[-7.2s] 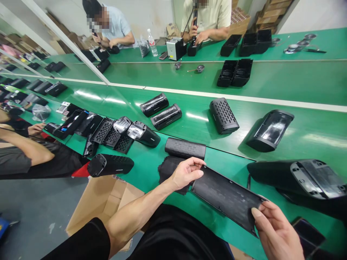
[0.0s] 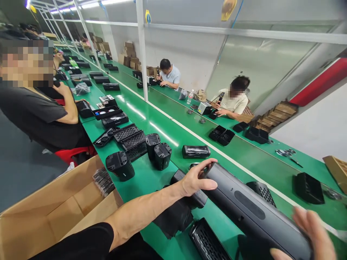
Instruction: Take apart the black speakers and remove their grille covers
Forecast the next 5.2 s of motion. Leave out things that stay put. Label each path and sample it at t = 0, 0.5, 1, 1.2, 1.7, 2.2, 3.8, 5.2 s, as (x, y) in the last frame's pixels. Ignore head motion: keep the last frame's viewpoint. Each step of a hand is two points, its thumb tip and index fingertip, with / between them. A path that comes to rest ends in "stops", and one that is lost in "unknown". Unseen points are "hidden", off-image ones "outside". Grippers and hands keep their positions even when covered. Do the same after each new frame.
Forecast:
black perforated grille cover: hidden hidden (220, 222) (218, 219) (222, 214) (243, 195) hidden (267, 209)
black speaker body: (252, 209) (249, 219) (219, 225) (215, 221) (218, 217) (237, 196) hidden (266, 208)
glossy black curved panel: hidden (216, 173) (216, 173) (216, 173) (216, 173) (216, 173) (140, 185) (137, 189)
left hand: (221, 189)/(220, 162) (218, 194)/(220, 167) (208, 185)/(210, 181) (203, 183)/(204, 183) (205, 184)/(205, 176) (217, 167)/(212, 164) (137, 201)/(132, 181) (162, 207)/(167, 207)

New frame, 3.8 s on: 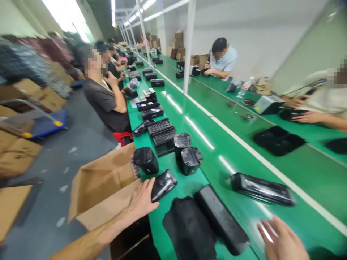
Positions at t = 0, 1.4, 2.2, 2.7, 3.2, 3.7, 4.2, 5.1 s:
black mesh fabric sheet: (187, 230) (196, 231) outside outside outside outside outside outside
left hand: (157, 202)/(156, 178) (181, 219)/(187, 222) (209, 254)/(216, 255) outside outside outside outside outside
right hand: (272, 215)/(279, 220) (195, 248)/(194, 253) outside outside outside outside outside outside

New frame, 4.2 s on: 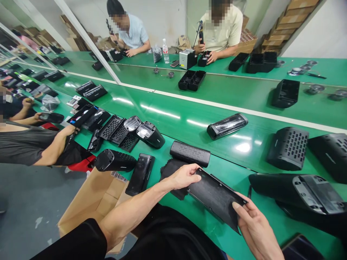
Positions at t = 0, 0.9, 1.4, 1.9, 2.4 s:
black perforated grille cover: (218, 196) (218, 193) (216, 190) stops
black mesh fabric sheet: (216, 199) (217, 194) (215, 192) stops
left hand: (201, 179)/(204, 175) (201, 172)/(203, 171) (199, 171)/(202, 169) (200, 171)/(203, 170) (197, 168)/(198, 169)
right hand: (234, 199)/(234, 191) (237, 203)/(241, 196) (234, 205)/(234, 193) stops

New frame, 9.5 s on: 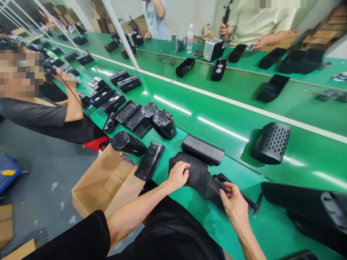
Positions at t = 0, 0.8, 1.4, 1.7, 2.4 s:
black perforated grille cover: (237, 194) (240, 198) (241, 201) (236, 201) (222, 197)
black mesh fabric sheet: (209, 186) (228, 199) (231, 202) (229, 201) (222, 197)
left hand: (186, 171)/(190, 167) (217, 181)/(217, 175) (219, 177)/(214, 176) (213, 178)/(211, 174) (204, 174)/(204, 171)
right hand: (221, 189)/(224, 184) (248, 207)/(251, 211) (256, 207)/(258, 209) (255, 206)/(258, 209) (246, 203)/(249, 202)

